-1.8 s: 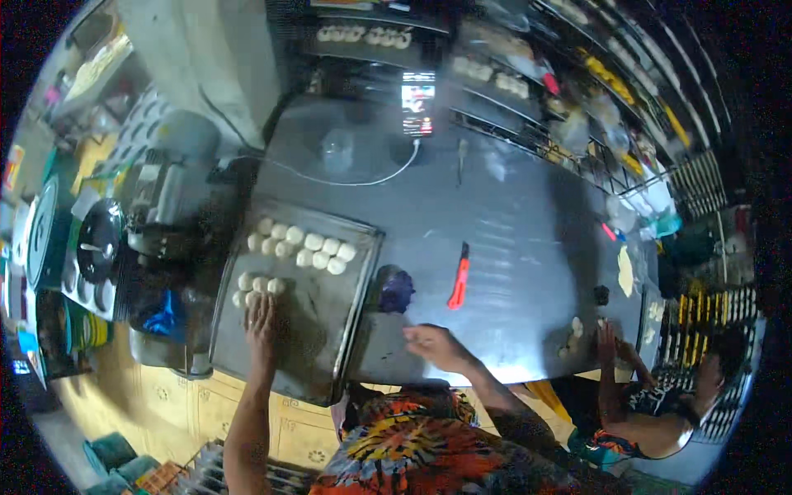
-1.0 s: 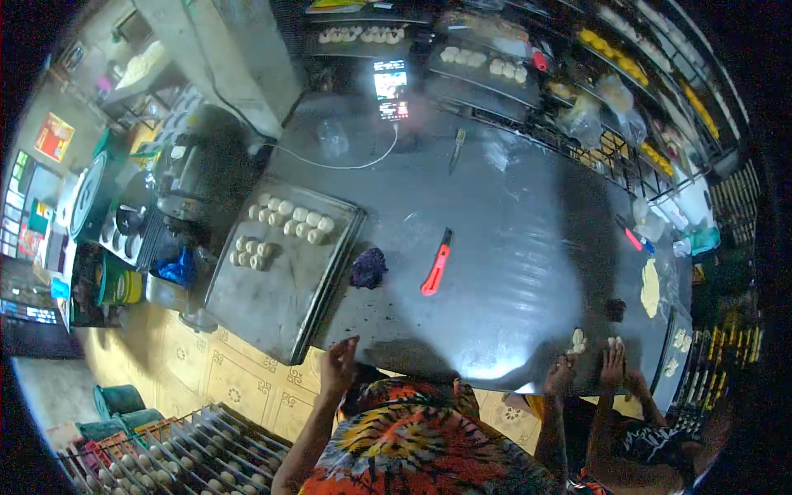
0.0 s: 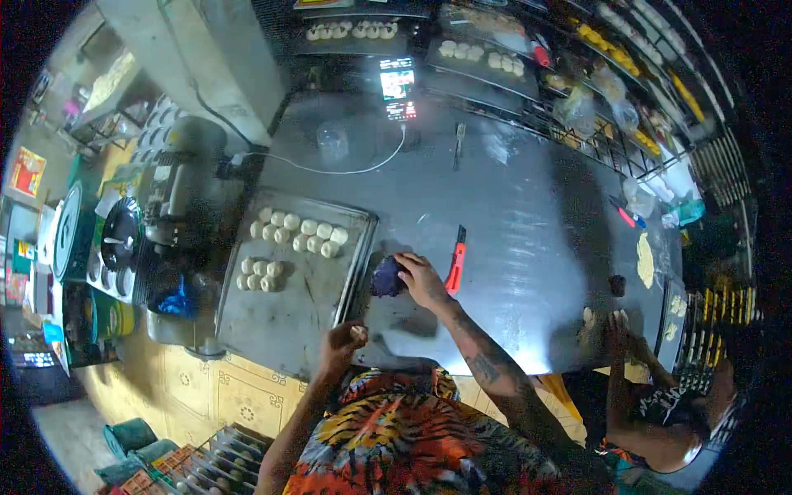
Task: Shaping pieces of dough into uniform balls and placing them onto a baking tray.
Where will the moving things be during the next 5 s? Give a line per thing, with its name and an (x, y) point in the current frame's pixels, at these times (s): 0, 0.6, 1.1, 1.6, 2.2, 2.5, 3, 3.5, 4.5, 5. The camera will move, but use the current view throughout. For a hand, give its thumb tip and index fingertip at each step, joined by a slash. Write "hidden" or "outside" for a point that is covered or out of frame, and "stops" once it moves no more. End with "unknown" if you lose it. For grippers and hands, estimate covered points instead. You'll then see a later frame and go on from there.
white dough ball: (358, 333) (388, 348) (370, 315) (387, 336) (381, 294) (399, 289) (419, 306) (418, 328) (410, 334) (318, 313)
left hand: (363, 337)/(365, 329) (392, 354)/(389, 348) (375, 322)/(375, 318) (390, 341)/(390, 335) (382, 298)/(384, 298) (393, 285)/(399, 296) (415, 306)/(420, 312) (413, 331)/(411, 324) (408, 342)/(408, 332) (315, 317)/(312, 307)
right hand: (403, 273)/(398, 259) (401, 277)/(399, 270) (407, 277)/(408, 274) (404, 274)/(405, 273) (407, 293)/(407, 292) (409, 293)/(409, 285) (421, 312)/(421, 305) (424, 332)/(421, 322) (415, 332)/(412, 331) (333, 314)/(330, 300)

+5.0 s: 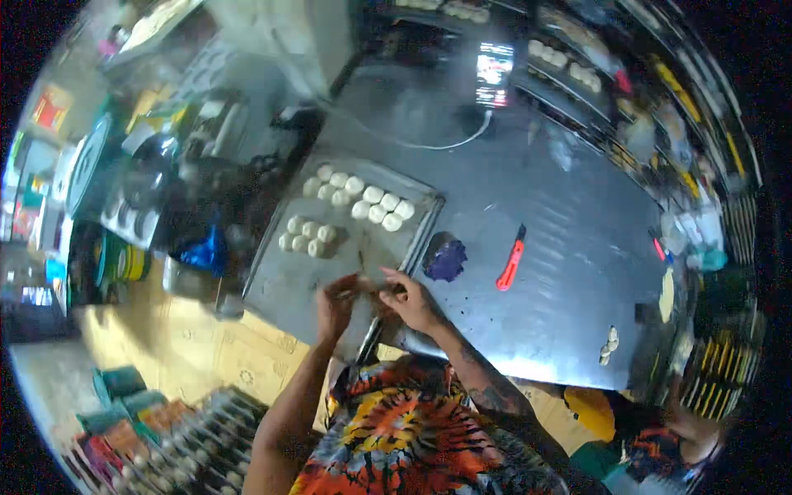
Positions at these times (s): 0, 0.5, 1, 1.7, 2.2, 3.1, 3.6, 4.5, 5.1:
white dough ball: (368, 287) (352, 247) stops
white dough ball: hidden hidden hidden (492, 299) (437, 278) (451, 264) (444, 255) (452, 310) (463, 334)
left hand: (360, 291)/(358, 280) (350, 272)/(358, 248) (420, 344)/(426, 332) (486, 308)/(489, 295) (438, 279)/(440, 269) (453, 269)/(452, 261) (453, 258)/(451, 250) (450, 314)/(448, 310) (458, 346)/(459, 339)
right hand: (384, 291)/(382, 276) (508, 329)/(508, 318) (594, 340)/(608, 332) (508, 307)/(509, 300) (514, 295)/(513, 282) (460, 263)/(456, 251) (454, 260)/(457, 256) (456, 321)/(457, 310) (470, 335)/(465, 325)

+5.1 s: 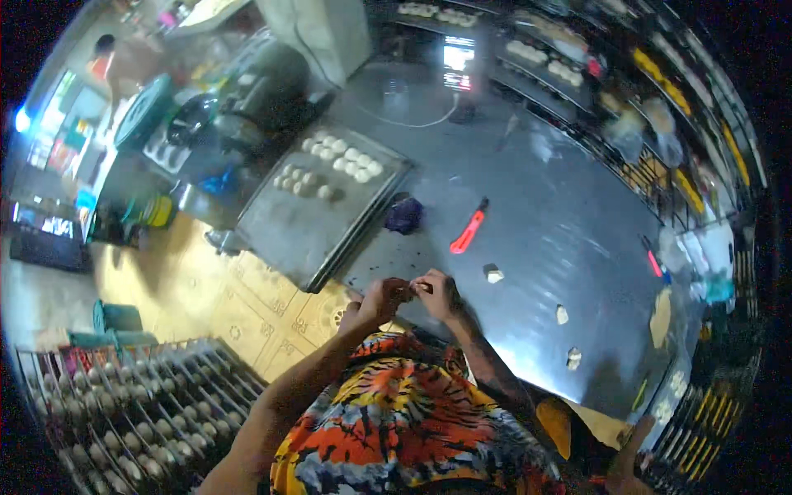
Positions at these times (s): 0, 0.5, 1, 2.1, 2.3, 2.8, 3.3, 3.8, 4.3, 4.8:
white dough ball: (411, 288) (375, 247) (321, 203) stops
white dough ball: (494, 273) (494, 273) (494, 273) (398, 232) (410, 228) (388, 218) (402, 251) (404, 259) (414, 285) (364, 242)
left hand: (402, 296)/(405, 290) (367, 252)/(371, 244) (316, 214)/(319, 204) (393, 232)/(396, 232) (408, 229)/(411, 228) (391, 216)/(393, 221) (399, 258)/(403, 259) (403, 260)/(405, 255) (400, 291)/(408, 281) (354, 243)/(358, 237)
right hand: (418, 290)/(414, 279) (384, 258)/(382, 245) (363, 238)/(362, 234) (423, 233)/(423, 220) (423, 233)/(423, 225) (420, 237)/(418, 232) (408, 263)/(408, 256) (408, 264)/(410, 253) (409, 291)/(409, 283) (374, 246)/(373, 239)

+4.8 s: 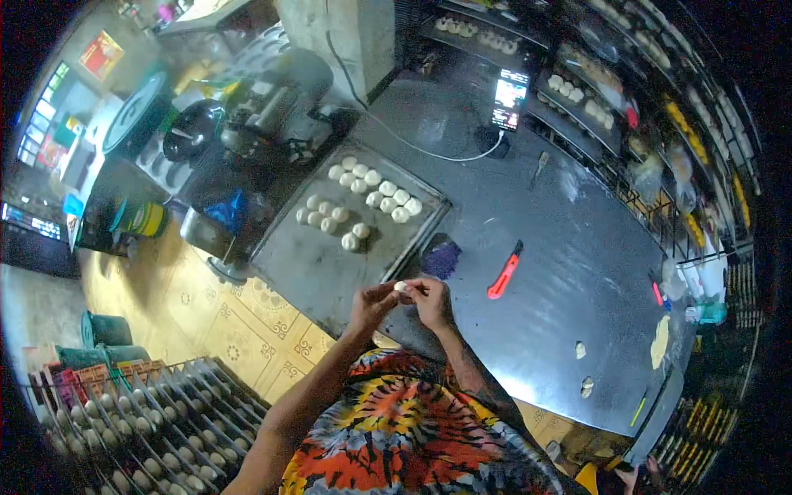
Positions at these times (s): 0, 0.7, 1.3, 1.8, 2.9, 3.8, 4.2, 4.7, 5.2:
white dough ball: (401, 287) (374, 237) stops
white dough ball: (580, 350) (580, 350) (435, 302) (438, 267) (446, 296) (456, 327) (420, 297) (363, 244) hidden
left hand: (391, 289)/(393, 281) (365, 251)/(372, 239) (431, 308)/(433, 304) (440, 276)/(437, 270) (438, 299)/(438, 301) (449, 334)/(454, 326) (409, 309)/(413, 296) (354, 262)/(363, 253) (366, 265)/(370, 251)
right hand: (409, 291)/(407, 282) (516, 331)/(520, 317) (441, 312)/(442, 302) (440, 291)/(445, 286) (446, 300)/(448, 293) (456, 331)/(453, 326) (429, 306)/(426, 304) (453, 316)/(455, 301) (581, 381)/(586, 378)

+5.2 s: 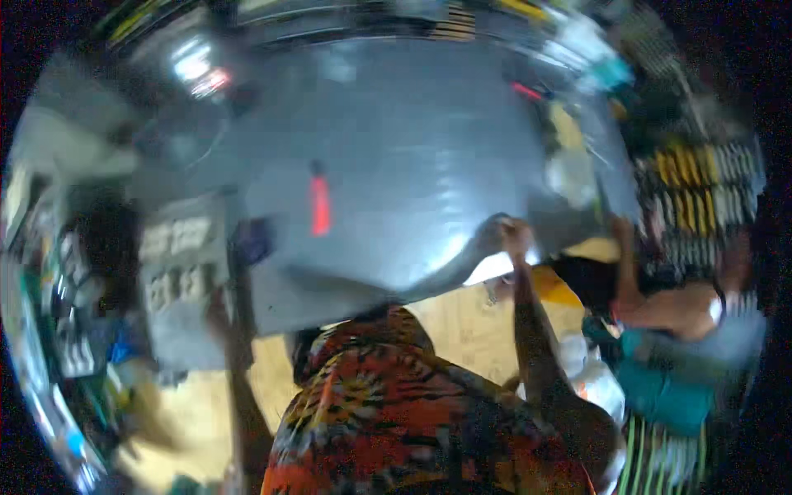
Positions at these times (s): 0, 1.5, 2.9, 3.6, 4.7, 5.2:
white dough ball: (506, 225) hidden (288, 287) (280, 298) (208, 275) (209, 275)
white dough ball: (511, 235) (511, 235) (511, 235) (511, 235) (334, 241) (299, 279)
right hand: (501, 227)/(504, 221) (278, 247)/(275, 242) (303, 293)/(294, 280) (292, 298)/(288, 293) (315, 245)/(312, 230) (290, 273)/(284, 265)

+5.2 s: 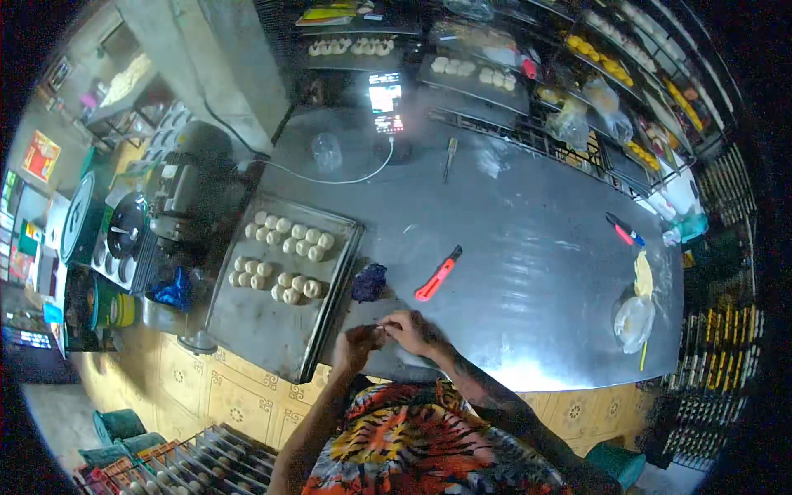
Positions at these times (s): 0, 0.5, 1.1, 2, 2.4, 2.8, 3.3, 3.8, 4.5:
white dough ball: (380, 329) (360, 296) (364, 281) (375, 315) (404, 320) (393, 330) (332, 322) (306, 301) (307, 303)
left hand: (382, 344)/(381, 335) (362, 301)/(363, 297) (364, 282)/(362, 282) (371, 319)/(370, 313) (393, 328)/(394, 322) (387, 347)/(393, 333) (327, 334)/(330, 322) (310, 318)/(316, 299) (311, 354)/(313, 340)
right hand: (387, 323)/(384, 314) (381, 285)/(375, 273) (385, 284)/(384, 279) (381, 319)/(378, 308) (405, 322)/(405, 311) (395, 343)/(390, 332) (342, 324)/(334, 312) (416, 328)/(411, 321) (349, 289)/(359, 265)

